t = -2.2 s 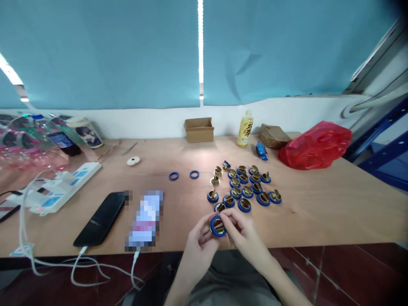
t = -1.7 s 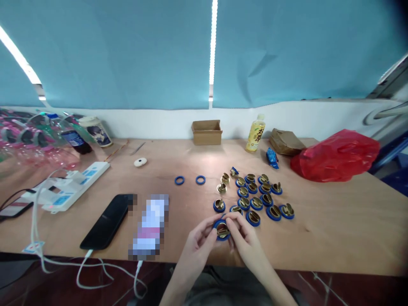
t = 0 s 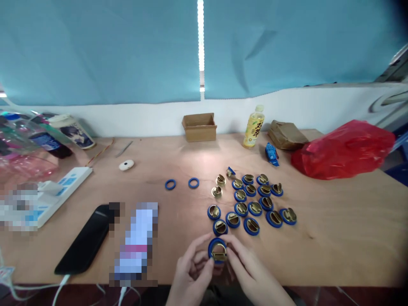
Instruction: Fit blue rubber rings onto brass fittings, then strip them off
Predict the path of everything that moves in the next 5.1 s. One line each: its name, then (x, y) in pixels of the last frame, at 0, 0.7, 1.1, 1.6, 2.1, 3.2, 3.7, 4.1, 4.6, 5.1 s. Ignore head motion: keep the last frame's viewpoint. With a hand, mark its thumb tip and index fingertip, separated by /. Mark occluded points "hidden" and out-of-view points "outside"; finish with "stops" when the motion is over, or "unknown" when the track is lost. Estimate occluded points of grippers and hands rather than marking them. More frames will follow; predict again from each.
blue rubber ring: (217, 249) (218, 246) (221, 242) (219, 238) (214, 238) (199, 222) (192, 223) (193, 224) (191, 224) (197, 223)
brass fitting: (219, 253) (219, 252) (223, 249) (220, 245) (215, 242) (199, 222) (189, 223) (194, 223) (191, 222) hidden
blue rubber ring: (193, 183) (193, 183) (193, 183) (193, 183) (193, 183) (193, 183) (193, 183) (191, 184) (219, 178) (217, 188)
left hand: (217, 258)/(214, 237) (218, 252)/(220, 244) (215, 240)/(222, 242) (211, 240)/(214, 237) (208, 238)/(211, 239) (205, 232)/(197, 218) (196, 225)/(191, 214) (200, 225)/(196, 214) (199, 213)/(190, 200) (215, 186)/(216, 187)
right hand: (227, 249)/(216, 245) (227, 249)/(220, 257) (229, 241)/(220, 243) (229, 239)/(220, 233) (223, 241)/(213, 238) (231, 214)/(223, 211) (207, 183)/(204, 184) (195, 186)/(191, 182) (218, 182)/(217, 174) (221, 194)/(223, 193)

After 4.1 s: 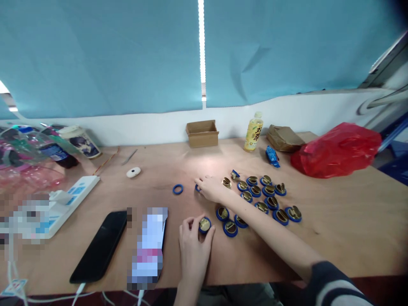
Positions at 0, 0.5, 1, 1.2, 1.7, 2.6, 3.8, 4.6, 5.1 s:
blue rubber ring: (198, 188) (227, 179) (225, 189) (223, 190) (226, 186) (228, 179) (228, 180) (229, 177) (224, 180)
brass fitting: (224, 194) (224, 194) (227, 192) (226, 191) (226, 187) (228, 179) (229, 183) (230, 178) (224, 179)
left hand: (210, 227)/(206, 216) (210, 215)/(200, 203) (222, 188)/(223, 189) (222, 190)/(222, 189) (221, 188)/(223, 191) (221, 180)/(224, 175) (222, 182)/(227, 179) (225, 184)/(225, 181) (227, 184)/(221, 176)
right hand: (203, 189)/(198, 186) (225, 183)/(224, 176) (228, 196)/(230, 195) (228, 195)/(227, 193) (227, 192)/(224, 187) (232, 181)/(224, 173) (233, 180)/(225, 178) (233, 181)/(227, 175) (233, 185)/(226, 181)

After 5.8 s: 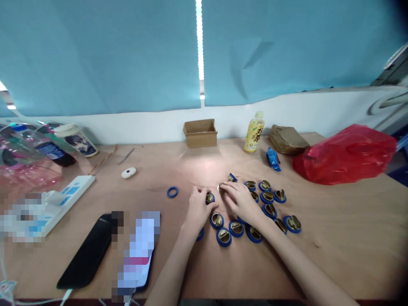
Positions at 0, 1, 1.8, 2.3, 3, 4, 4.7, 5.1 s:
blue rubber ring: (172, 192) (196, 180) (209, 182) (217, 185) (221, 188) (222, 189) (222, 191) (222, 194)
brass fitting: (221, 188) (219, 189) (235, 176) (222, 192) stops
left hand: (215, 204)/(212, 193) (200, 181)/(199, 175) (205, 179)/(206, 185) (215, 185)/(213, 185) (225, 191)/(225, 185) (223, 195)/(227, 183) (222, 197)/(226, 185) (222, 199)/(226, 190)
right hand: (227, 195)/(219, 190) (226, 195)/(219, 189) (240, 182)/(236, 173) (224, 191)/(222, 187) (227, 188)/(229, 189) (224, 192)/(223, 188) (223, 192)/(227, 190) (224, 196)/(228, 194)

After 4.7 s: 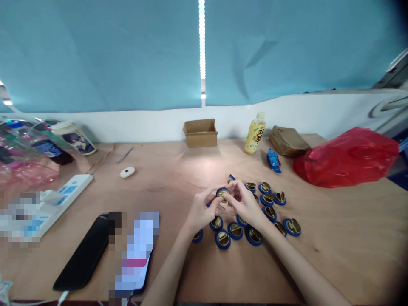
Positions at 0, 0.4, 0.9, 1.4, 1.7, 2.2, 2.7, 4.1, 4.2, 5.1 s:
blue rubber ring: (222, 193) (222, 196) (223, 194) (223, 194) (224, 194) (222, 192) (218, 188) (197, 193) stops
brass fitting: (222, 196) (223, 193) (223, 196) (224, 197) (224, 195) (223, 194) (218, 186) (199, 190) (199, 190) (195, 192)
left hand: (222, 199)/(226, 187) (221, 201)/(226, 192) (222, 200)/(224, 193) (222, 197)/(225, 188) (224, 196)/(221, 192) (221, 193)/(220, 188) (217, 189)/(217, 185) (203, 193)/(199, 191) stops
right hand: (223, 194)/(227, 191) (224, 198)/(228, 196) (225, 196)/(229, 197) (227, 191)/(229, 193) (228, 190)/(227, 191) (228, 189)/(222, 189) (227, 194)/(221, 191) (232, 196)/(225, 196) (232, 196)/(225, 196) (229, 201)/(222, 203)

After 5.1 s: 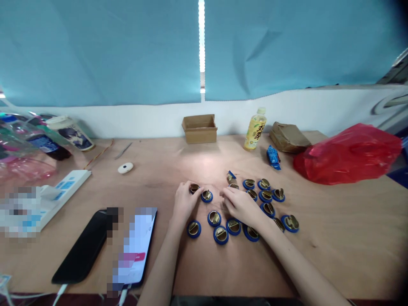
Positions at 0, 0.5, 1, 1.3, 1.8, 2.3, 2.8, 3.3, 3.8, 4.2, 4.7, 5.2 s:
blue rubber ring: (193, 190) (193, 191) (194, 191) (200, 192) hidden hidden hidden hidden (189, 203) stops
blue rubber ring: (234, 188) (234, 188) (234, 188) (234, 188) (233, 190) (224, 187) (220, 185) (219, 185) (219, 185) (219, 186) (220, 186) (223, 187)
brass fitting: (234, 186) (234, 186) (234, 186) (234, 186) (233, 188) (225, 186) (221, 187) (221, 187) (220, 188) (221, 189) (221, 188) (223, 186)
left hand: (202, 188)/(198, 188) (199, 187)/(199, 187) (200, 185)/(196, 184) (209, 188)/(209, 188) (207, 190)/(205, 195) (216, 188)/(218, 186) (222, 194)/(223, 184) (222, 193)/(223, 185) (223, 193)/(223, 186) (224, 194)/(224, 187) (223, 193)/(224, 186) (216, 191)/(222, 186)
right hand: (227, 198)/(221, 199) (227, 198)/(221, 199) (227, 198)/(221, 199) (228, 196)/(222, 197) (238, 185)/(237, 185) (231, 185)/(230, 188) (226, 190)/(223, 182) (227, 190)/(225, 183) (227, 191)/(226, 184) (228, 190)/(226, 185) (228, 191)/(227, 188) (226, 191)/(221, 185)

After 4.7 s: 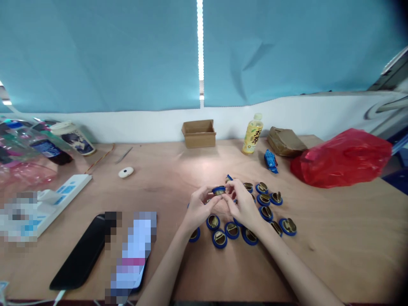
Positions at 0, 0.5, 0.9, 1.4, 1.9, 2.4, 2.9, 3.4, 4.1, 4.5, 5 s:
brass fitting: (219, 192) (221, 189) (219, 189) (221, 189) (220, 188) (220, 177) (220, 177) (216, 185) (217, 193) (220, 193) (221, 193)
left hand: (222, 197)/(223, 190) (215, 194)/(221, 189) (214, 196)/(213, 192) (218, 198)/(217, 194) (216, 197)/(215, 195) (218, 191)/(212, 194) (214, 187)/(210, 185) (210, 186)/(216, 193) (212, 189)/(214, 200) (219, 196)/(219, 196) (223, 195)/(218, 193)
right hand: (226, 194)/(225, 191) (225, 195)/(220, 189) (223, 196)/(223, 189) (224, 195)/(225, 193) (224, 190)/(224, 191) (227, 190)/(221, 177) (222, 202)/(217, 180) (223, 203)/(210, 188) (226, 197)/(220, 189) (225, 195)/(222, 197) (226, 197)/(221, 194)

